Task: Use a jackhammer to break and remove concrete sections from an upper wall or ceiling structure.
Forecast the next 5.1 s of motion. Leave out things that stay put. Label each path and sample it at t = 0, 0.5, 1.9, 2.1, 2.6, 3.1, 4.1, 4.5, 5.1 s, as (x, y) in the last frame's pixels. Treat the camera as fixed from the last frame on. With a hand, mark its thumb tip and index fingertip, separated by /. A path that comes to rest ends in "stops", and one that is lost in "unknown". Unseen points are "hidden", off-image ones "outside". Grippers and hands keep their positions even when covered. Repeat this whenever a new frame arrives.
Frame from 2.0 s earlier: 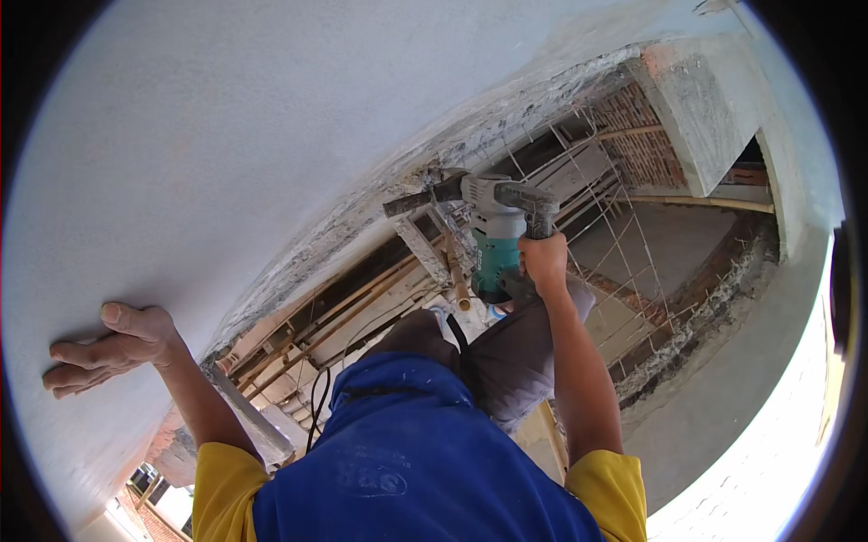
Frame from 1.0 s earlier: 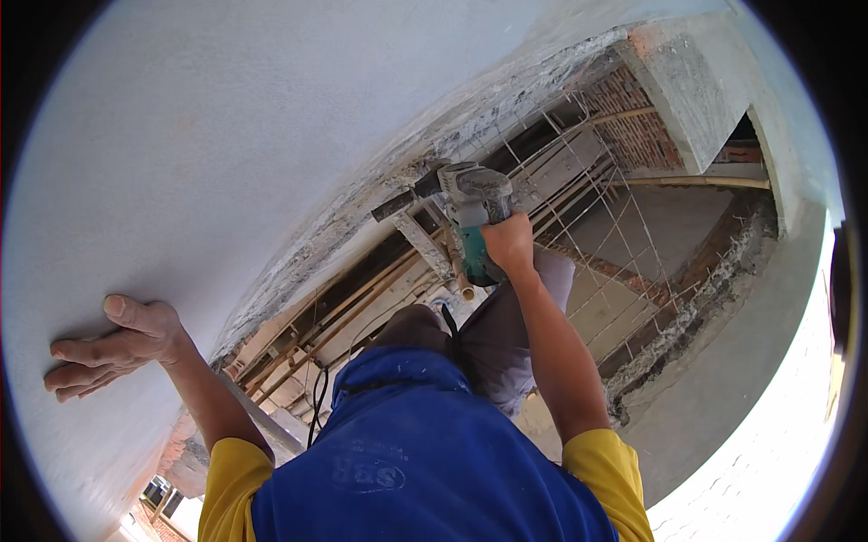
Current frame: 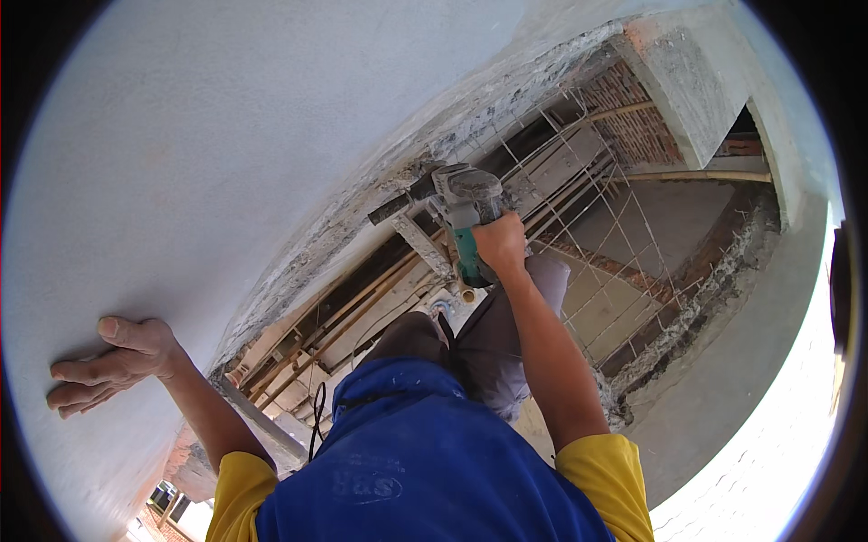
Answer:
green and grey jackhammer: (464, 210) (459, 207) (446, 210) (440, 202) (437, 212) (468, 264) (499, 289) (486, 283) (462, 273)
right hand: (477, 225)/(488, 219) (476, 223)/(483, 220) (455, 222)/(463, 219) (451, 218)/(458, 218) (442, 237)/(447, 222) (474, 302)/(479, 289) (518, 345)/(520, 326) (501, 340)/(502, 330) (472, 325)/(475, 319)

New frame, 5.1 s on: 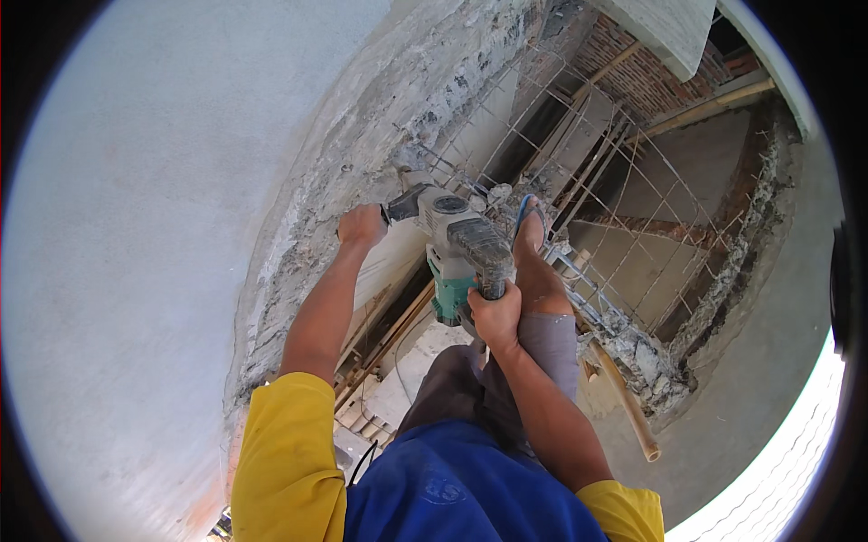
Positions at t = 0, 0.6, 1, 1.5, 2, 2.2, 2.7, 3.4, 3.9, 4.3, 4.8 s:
green and grey jackhammer: (456, 241) (453, 246) (454, 242) (474, 235) (469, 232) (490, 234) (486, 225) (474, 230) (463, 224) (474, 237) (490, 213)
left hand: (374, 230)/(372, 229) (371, 228)/(369, 226) (372, 217)/(372, 216) (382, 213)/(381, 214) (391, 206)/(391, 207) (406, 213)/(406, 214) (406, 211)/(407, 209) (392, 220)/(392, 213) (387, 222)/(387, 213) (392, 231)/(389, 225) (401, 212)/(401, 204)
right hand: (470, 293)/(475, 286) (469, 293)/(474, 286) (472, 295)/(477, 289) (500, 285)/(504, 275) (485, 282)/(487, 282) (517, 282)/(519, 279) (516, 259)/(520, 259) (507, 287)/(511, 271) (481, 278)/(489, 269) (500, 302)/(506, 287) (528, 254)/(531, 247)

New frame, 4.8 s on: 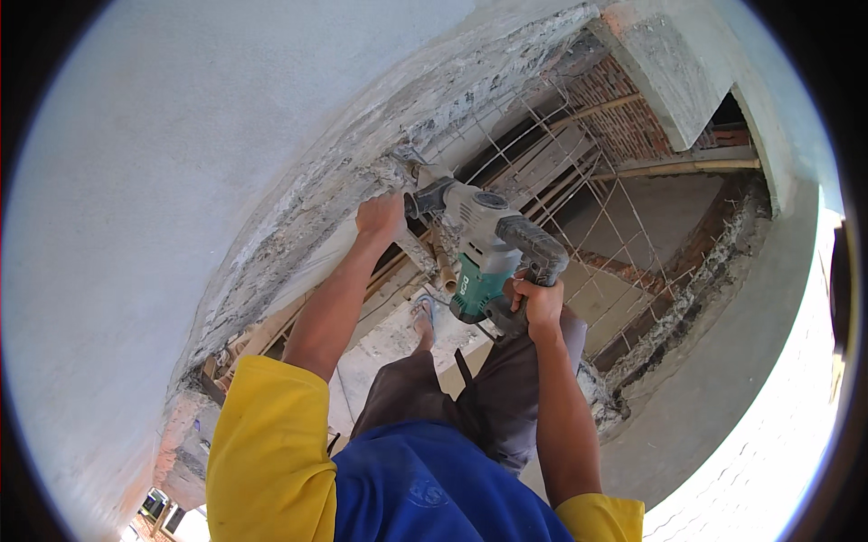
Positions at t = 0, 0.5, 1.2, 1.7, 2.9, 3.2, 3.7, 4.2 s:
green and grey jackhammer: (486, 236) (506, 216) (503, 201) (498, 209) (504, 219) stops
left hand: (393, 213)/(394, 205) (413, 199)/(411, 190) (411, 199)/(407, 192) (411, 201)/(403, 192) (416, 204)/(415, 202) (418, 196)/(416, 192) (413, 189)/(412, 188) (410, 199)/(409, 189)
right hand: (517, 282)/(520, 276) (548, 252)/(549, 247) (545, 238)/(546, 241) (539, 238)/(541, 243) (544, 240)/(543, 246) (545, 241)/(546, 245) (541, 235)/(541, 238) (544, 241)/(543, 245)

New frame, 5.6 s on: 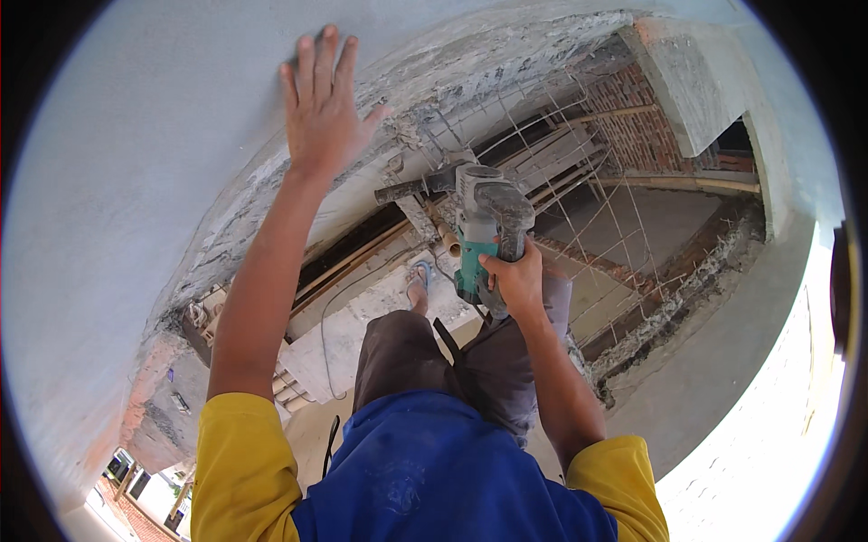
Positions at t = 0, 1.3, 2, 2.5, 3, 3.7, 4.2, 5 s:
green and grey jackhammer: (484, 221) (500, 187) (495, 183) (483, 189) (470, 179) (479, 174) (470, 171) (467, 154)
left hand: (386, 108)/(355, 47) (412, 163)/(409, 165) (414, 159)/(408, 159) (399, 166)/(398, 165) (389, 164)/(390, 161) (398, 166)/(395, 162) (395, 170)/(394, 162) (402, 169)/(399, 167)
right hand: (488, 258)/(499, 242) (531, 225)/(535, 224) (529, 217)/(535, 215) (505, 226)/(512, 227) (480, 222)/(491, 222) (499, 198)/(509, 198) (486, 194)/(496, 183) (491, 176)/(499, 160)

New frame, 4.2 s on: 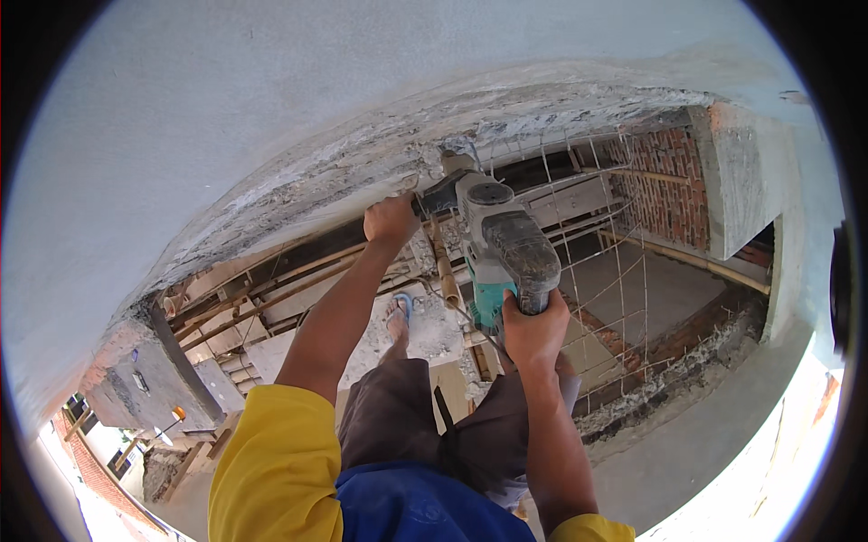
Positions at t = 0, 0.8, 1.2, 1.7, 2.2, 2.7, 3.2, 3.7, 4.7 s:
green and grey jackhammer: (496, 233) (498, 213) (495, 224) (476, 223) (499, 276) (494, 272) (474, 265) (469, 260) (489, 211)
left hand: (410, 202)/(410, 192) (418, 202)/(415, 198) (412, 201)/(410, 197) (400, 201)/(401, 194) (408, 228)/(406, 222) (403, 226)/(402, 216) (399, 222)/(398, 211) (396, 215)/(394, 207) (411, 198)/(408, 194)
right hand: (512, 280)/(525, 267) (524, 262)/(538, 244) (508, 279)/(524, 262) (478, 278)/(493, 274) (507, 340)/(519, 328) (501, 342)/(512, 330) (472, 333)/(481, 331) (468, 325)/(477, 321) (500, 253)/(515, 246)

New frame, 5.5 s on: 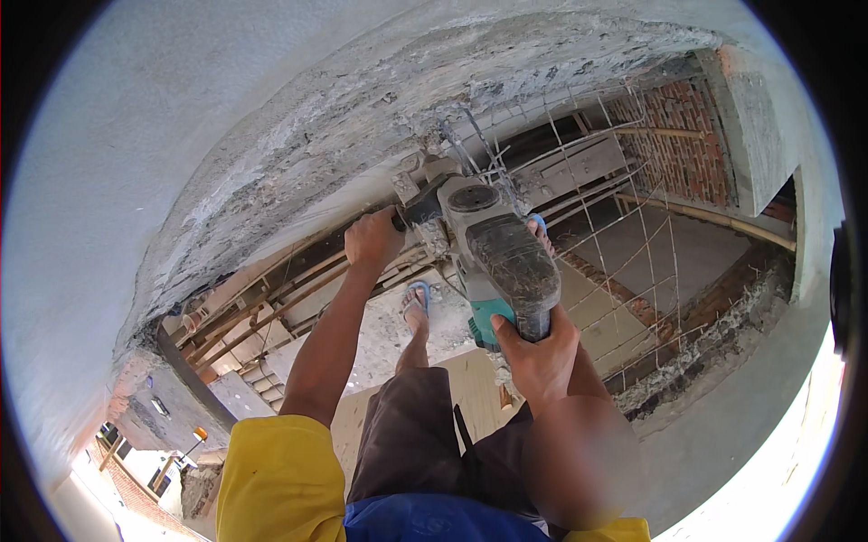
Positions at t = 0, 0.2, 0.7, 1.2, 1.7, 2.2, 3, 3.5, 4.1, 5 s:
green and grey jackhammer: (486, 241) (482, 216) (490, 239) (446, 180) (477, 260) (482, 250) (449, 203) (421, 218) (447, 233) (485, 255)
left hand: (397, 225)/(395, 216) (399, 199)/(394, 190) (403, 208)/(403, 199) (397, 188)/(385, 181) (386, 239)/(386, 227) (400, 194)/(400, 188) (379, 175)/(379, 170) (377, 186)/(373, 184) (387, 196)/(383, 194) (391, 195)/(391, 189)
right hand: (499, 315)/(518, 296) (496, 286)/(513, 266) (504, 297)/(513, 288) (462, 228)/(478, 209) (488, 337)/(504, 316) (481, 314)/(491, 307) (452, 279)/(465, 258) (423, 292)/(436, 271) (441, 309)/(449, 298) (492, 315)/(497, 321)

